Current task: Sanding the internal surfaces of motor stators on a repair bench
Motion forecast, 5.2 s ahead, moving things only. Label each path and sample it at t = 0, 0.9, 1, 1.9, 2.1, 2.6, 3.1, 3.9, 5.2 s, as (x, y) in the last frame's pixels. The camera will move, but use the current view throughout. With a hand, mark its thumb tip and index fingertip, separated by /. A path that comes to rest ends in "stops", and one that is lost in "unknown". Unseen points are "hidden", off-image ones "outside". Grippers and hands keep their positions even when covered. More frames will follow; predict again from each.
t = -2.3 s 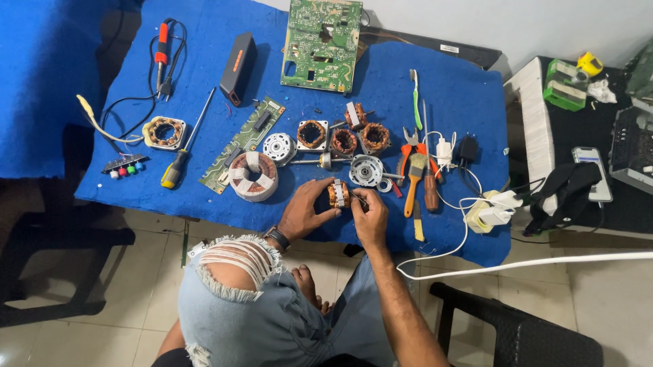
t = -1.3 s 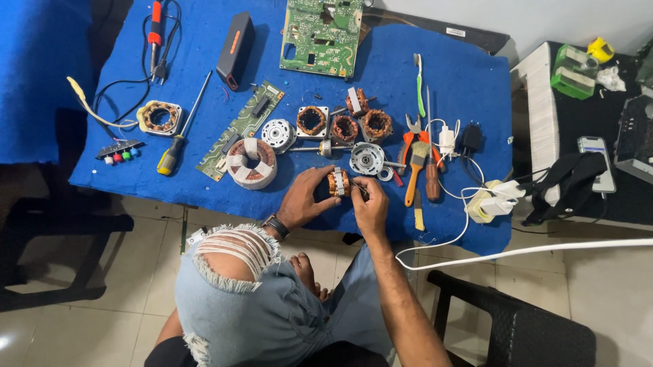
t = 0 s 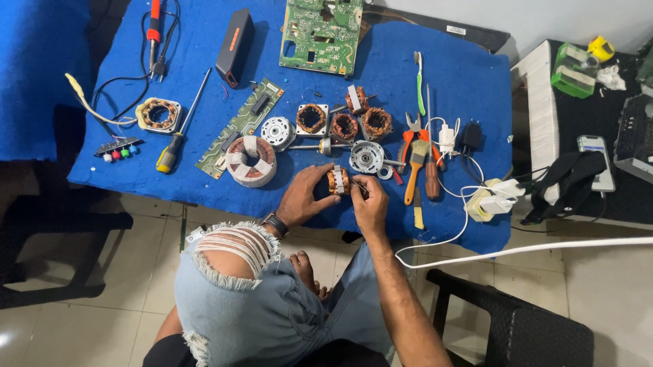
copper-wound motor stator: (339, 180) (313, 174) (307, 176) (304, 172) (304, 172) (307, 174) (326, 179) (332, 177) (331, 183)
left hand: (340, 201)/(334, 164) (303, 163)/(316, 163) (296, 158)/(312, 165) (281, 157)/(296, 163) (283, 157)/(300, 162) (295, 156)/(310, 168) (336, 191)/(327, 163) (341, 197)/(336, 158) (344, 200)/(343, 167)

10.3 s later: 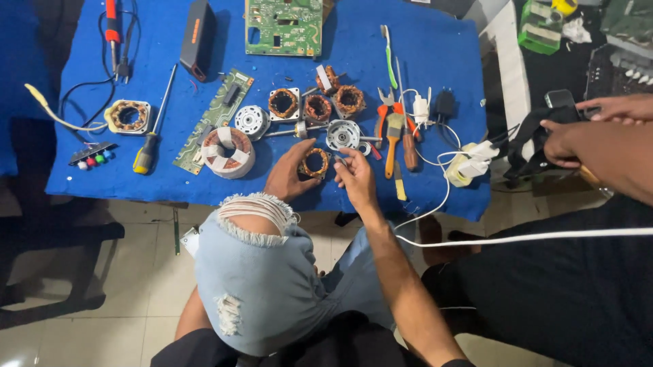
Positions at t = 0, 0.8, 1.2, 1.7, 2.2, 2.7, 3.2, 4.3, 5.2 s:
copper-wound motor stator: (313, 163) (305, 159) (308, 159) (306, 159) (310, 162) (313, 163) (309, 161) (316, 159) (304, 151)
left hand: (321, 184)/(316, 140) (322, 175)/(296, 133) (319, 180)/(304, 137) (321, 175)/(305, 141) (323, 181)/(309, 143) (322, 183)/(309, 143) (319, 181)/(301, 138) (320, 179)/(304, 140) (309, 169)/(293, 136)

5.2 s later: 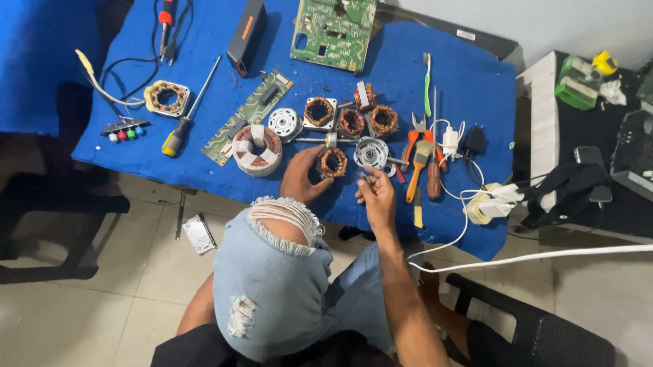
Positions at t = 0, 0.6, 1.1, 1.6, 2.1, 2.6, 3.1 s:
left hand: (333, 182)/(324, 147) (341, 190)/(333, 153) (337, 185)/(331, 147) (339, 194)/(336, 152) (338, 196)/(339, 157) (343, 192)/(337, 157) (344, 186)/(337, 158)
right hand: (361, 181)/(366, 169) (361, 181)/(366, 169) (362, 180)/(367, 169) (361, 181)/(366, 170) (365, 180)/(367, 166) (352, 181)/(356, 175) (350, 179)/(351, 180)

